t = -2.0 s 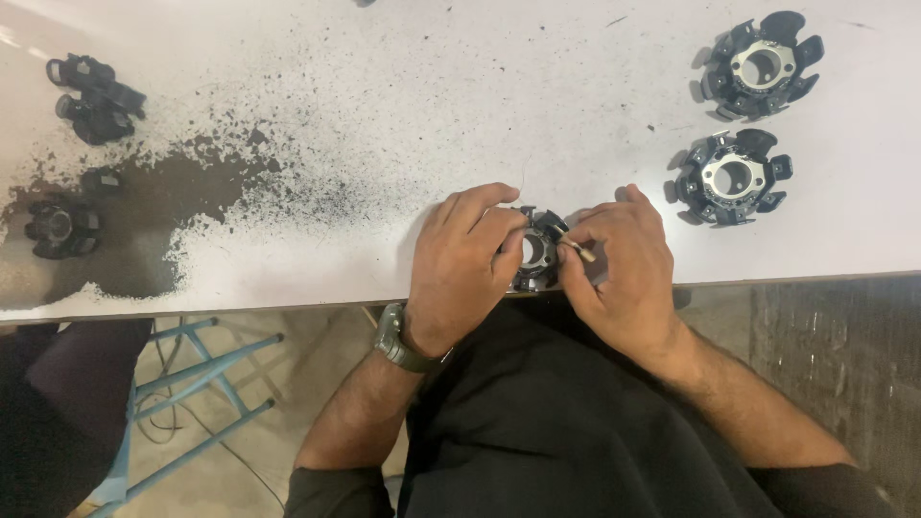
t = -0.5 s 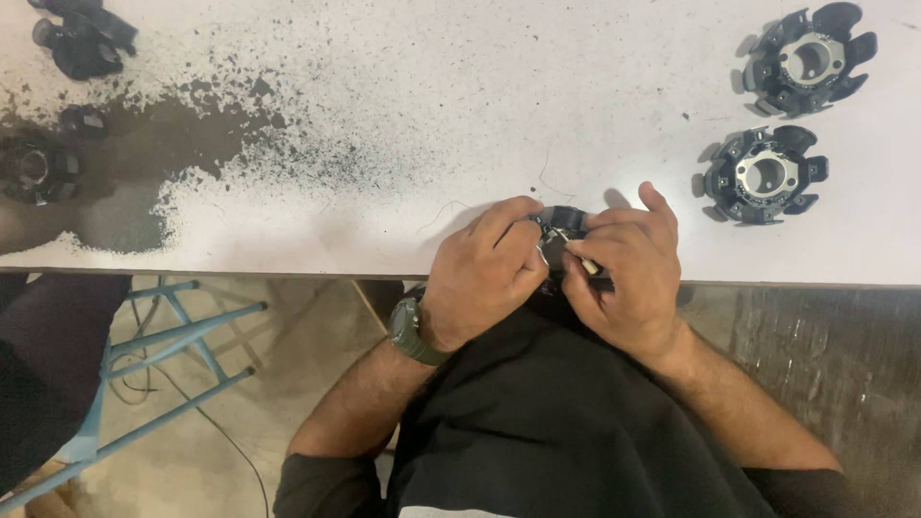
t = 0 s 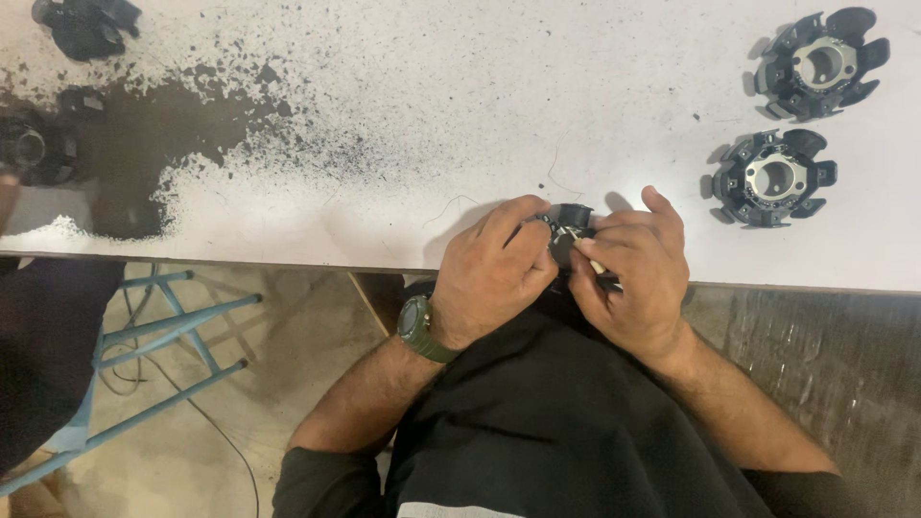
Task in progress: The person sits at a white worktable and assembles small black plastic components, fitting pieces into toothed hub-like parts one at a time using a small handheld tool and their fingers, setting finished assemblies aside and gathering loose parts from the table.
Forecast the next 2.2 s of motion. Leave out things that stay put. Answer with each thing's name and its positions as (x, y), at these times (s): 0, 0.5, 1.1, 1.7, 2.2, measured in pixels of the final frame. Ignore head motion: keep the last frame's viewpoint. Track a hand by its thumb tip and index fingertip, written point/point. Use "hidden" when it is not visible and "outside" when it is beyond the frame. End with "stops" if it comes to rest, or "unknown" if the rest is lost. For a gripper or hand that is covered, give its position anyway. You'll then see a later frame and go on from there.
small blade with cream taped handle: (590, 259) (591, 248) (735, 190) outside outside
black toothed hub with metal center: (564, 246) (571, 241) (688, 192) (854, 183) (828, 216)
left hand: (544, 249)/(540, 236) (539, 247)/(539, 234) (506, 233)/(447, 111) (848, 237)/(906, 110) (811, 264)/(905, 137)
right hand: (577, 252)/(587, 247) (585, 247)/(590, 238) (726, 197)/(751, 194) outside outside

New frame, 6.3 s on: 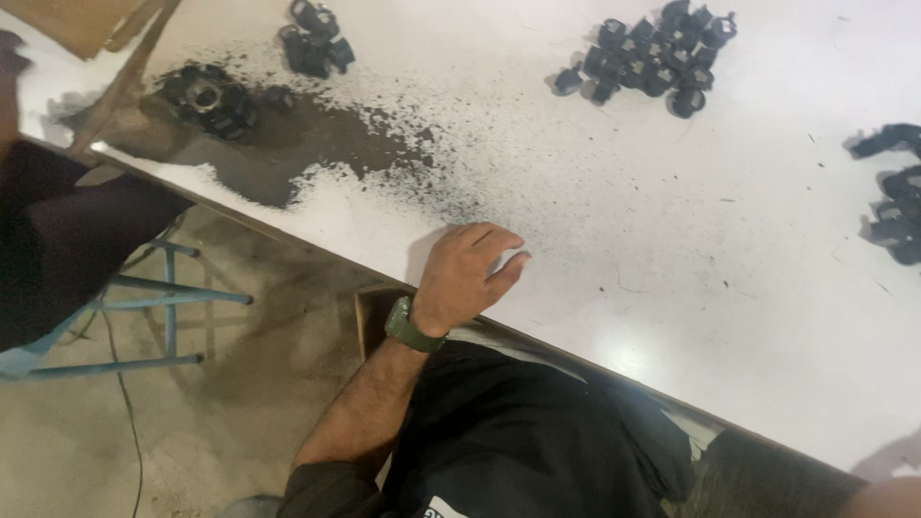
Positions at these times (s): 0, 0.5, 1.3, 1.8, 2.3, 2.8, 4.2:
small blade with cream taped handle: hidden hidden hidden (751, 354) (719, 356) (696, 370) (631, 357)
black toothed hub with metal center: (204, 98) (204, 98) (487, 133) (559, 215) (536, 228) (659, 330) (621, 326)
black toothed hub with metal center: hidden hidden (479, 158) (526, 230) (506, 244) (499, 239) (499, 239)
black toothed hub with metal center: hidden hidden (480, 171) (497, 210) (517, 256) hidden hidden
left hand: (525, 258)/(519, 246) (499, 254)/(493, 241) (440, 137)/(437, 109) (529, 262)/(574, 171) (518, 271)/(539, 190) (631, 384)/(655, 302) (601, 349)/(605, 335)

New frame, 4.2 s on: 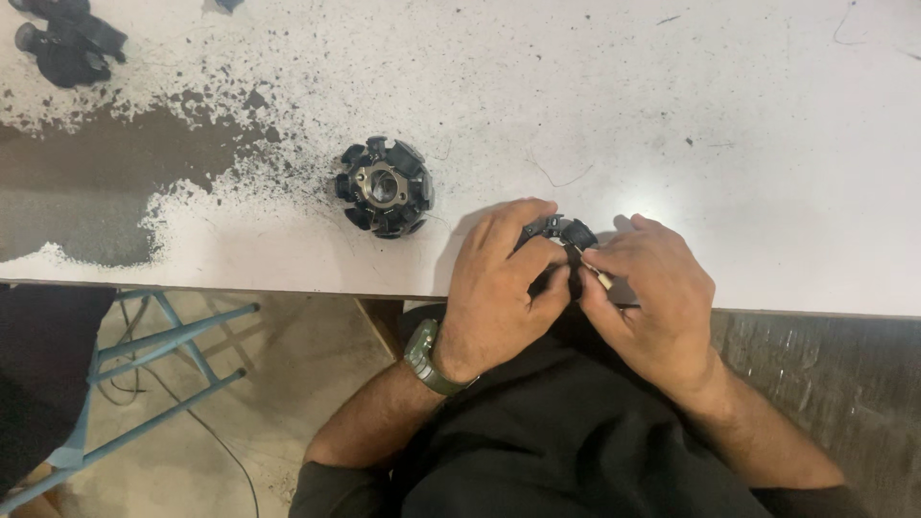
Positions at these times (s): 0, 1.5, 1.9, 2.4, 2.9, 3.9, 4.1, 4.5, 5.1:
small blade with cream taped handle: (596, 272) (613, 257) (608, 257) (598, 279) (593, 283) (717, 242) (633, 268) (603, 275) (596, 273)
black toothed hub with metal center: (558, 255) (567, 263) (563, 263) (572, 267) (570, 265) (789, 179) stops
black toothed hub with metal center: (383, 186) (383, 186) (383, 186) (383, 186) (383, 186) (548, 255) (557, 257) stops
left hand: (559, 273)/(557, 257) (550, 256)/(540, 235) (541, 268)/(549, 253) (551, 256)/(549, 242) (545, 277)/(543, 262) (580, 294)/(558, 170) (573, 288)/(578, 228) (555, 261)/(554, 243) (559, 254)/(554, 244)
right hand: (585, 271)/(595, 254) (595, 254)/(614, 240) (591, 254)/(603, 240) (582, 273)/(595, 264) (576, 273)/(590, 268) (709, 239)/(733, 234) (629, 274)/(652, 261) (590, 274)/(603, 261) (585, 272)/(593, 258)

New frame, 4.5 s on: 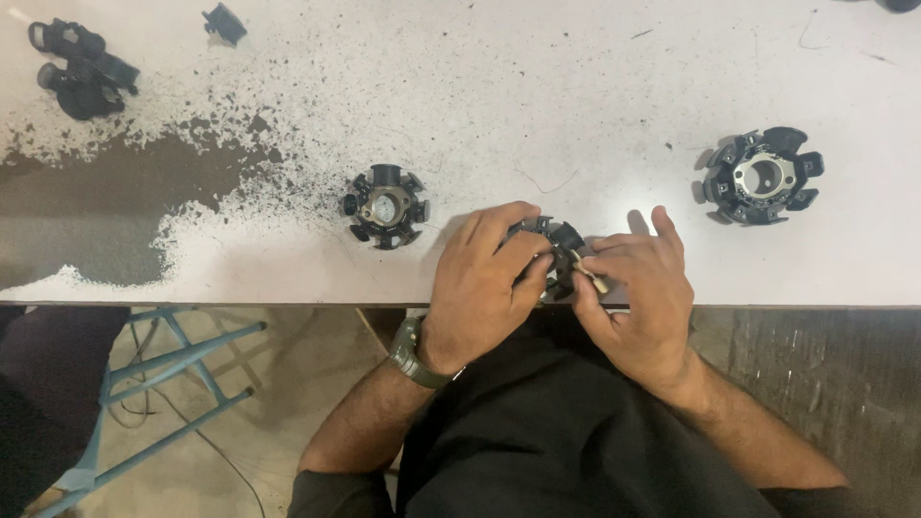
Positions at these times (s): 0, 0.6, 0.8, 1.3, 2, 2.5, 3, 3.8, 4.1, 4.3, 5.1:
small blade with cream taped handle: (591, 275) (585, 273) (589, 270) (597, 273) (595, 260) (589, 255) (595, 273) (572, 276) (588, 263) (713, 220) (573, 282)
black toothed hub with metal center: (548, 259) (549, 255) (548, 255) (542, 259) (543, 259) (538, 259) (553, 266) (549, 266) (563, 263) (677, 229) (762, 184)
black toothed hub with metal center: (384, 206) (384, 206) (384, 206) (384, 206) (384, 206) (384, 206) (384, 206) (384, 206) (384, 206) (384, 206) (527, 263)
left hand: (545, 263)/(543, 246) (548, 256)/(543, 247) (543, 254)/(539, 247) (540, 256)/(526, 228) (529, 245)/(532, 225) (526, 243)/(529, 227) (534, 248)/(533, 228) (523, 270)/(524, 253) (539, 308)/(528, 299) (514, 335)/(493, 300) (531, 281)/(526, 251)
right hand: (580, 275)/(590, 261) (574, 273)/(581, 258) (580, 272)/(587, 258) (587, 265)/(593, 251) (582, 257)/(591, 243) (576, 255)/(585, 239) (577, 269)/(588, 256) (562, 271)/(567, 264) (586, 262)/(591, 254) (699, 231)/(713, 222) (568, 284)/(577, 271)

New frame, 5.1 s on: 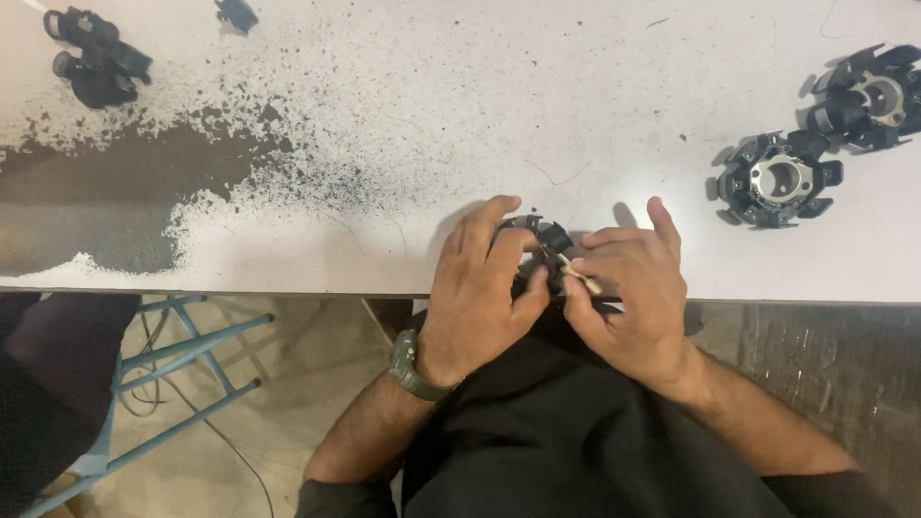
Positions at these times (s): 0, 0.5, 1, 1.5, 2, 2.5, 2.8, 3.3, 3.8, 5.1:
small blade with cream taped handle: (581, 276) (573, 275) (578, 275) (591, 268) (582, 256) (573, 273) (576, 267) (573, 273) (916, 238) hidden
black toothed hub with metal center: (535, 256) (534, 257) (540, 258) (537, 259) (533, 259) (542, 263) (542, 263) (545, 260) (588, 258) hidden
left hand: (540, 274)/(535, 245) (534, 267)/(531, 259) (533, 258)/(527, 257) (530, 262)/(510, 241) (522, 253)/(519, 237) (524, 247)/(520, 235) (520, 256)/(515, 247) (519, 268)/(511, 260) (633, 309)/(632, 187) (660, 244)/(677, 173)
right hand: (577, 278)/(586, 265) (564, 273)/(569, 261) (567, 273)/(573, 263) (576, 264)/(585, 253) (569, 253)/(577, 242) (559, 270)/(565, 258) (561, 266)/(566, 256) (558, 262)/(559, 256) (894, 248)/outside unknown

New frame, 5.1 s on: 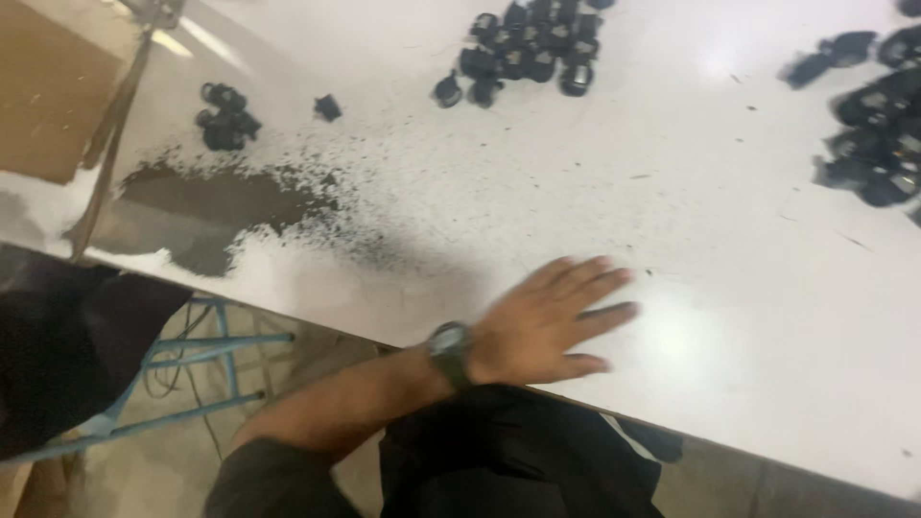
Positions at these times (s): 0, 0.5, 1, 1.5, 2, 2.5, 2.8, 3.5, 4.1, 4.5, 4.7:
small blade with cream taped handle: hidden hidden hidden (688, 363) (626, 361) (632, 354) (607, 343) (616, 332) (576, 345) stops
bunch of small black bobbins: (226, 117) (224, 112) (382, 110) (520, 255) (505, 262) (489, 265) stops
small black bobbin: (327, 107) (327, 107) (379, 88) (557, 245) (570, 221) stops
small black bobbin: hidden hidden hidden hidden (523, 296) (548, 306) (552, 359) (546, 368) (553, 360) (549, 369) (543, 366)
left hand: (610, 369)/(637, 309) (197, 51)/(172, 26) (403, 118)/(401, 116) (533, 300)/(540, 266) (517, 308)/(530, 273) (539, 320)/(567, 299) (547, 382)/(559, 349) (547, 397)/(551, 335) (553, 382)/(554, 371) (518, 402)/(515, 395) (510, 415)/(492, 398)

